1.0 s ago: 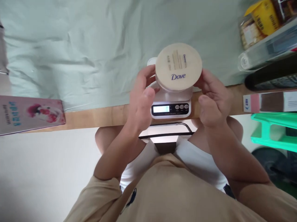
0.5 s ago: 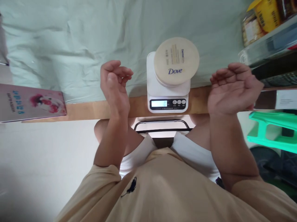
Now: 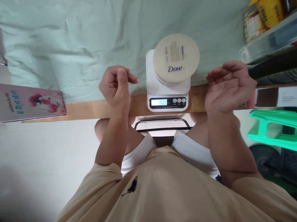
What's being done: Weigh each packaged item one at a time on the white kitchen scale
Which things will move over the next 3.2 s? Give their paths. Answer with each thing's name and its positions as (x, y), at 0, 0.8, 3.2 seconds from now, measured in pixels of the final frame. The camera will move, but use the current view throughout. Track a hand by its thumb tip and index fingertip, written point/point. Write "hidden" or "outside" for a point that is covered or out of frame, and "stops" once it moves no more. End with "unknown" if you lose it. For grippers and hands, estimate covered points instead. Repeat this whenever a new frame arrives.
left hand: (119, 72)/(123, 69) (141, 80)/(140, 59) (11, 97)/(81, 95)
right hand: (246, 74)/(224, 68) (202, 83)/(205, 63) (93, 109)/(100, 110)

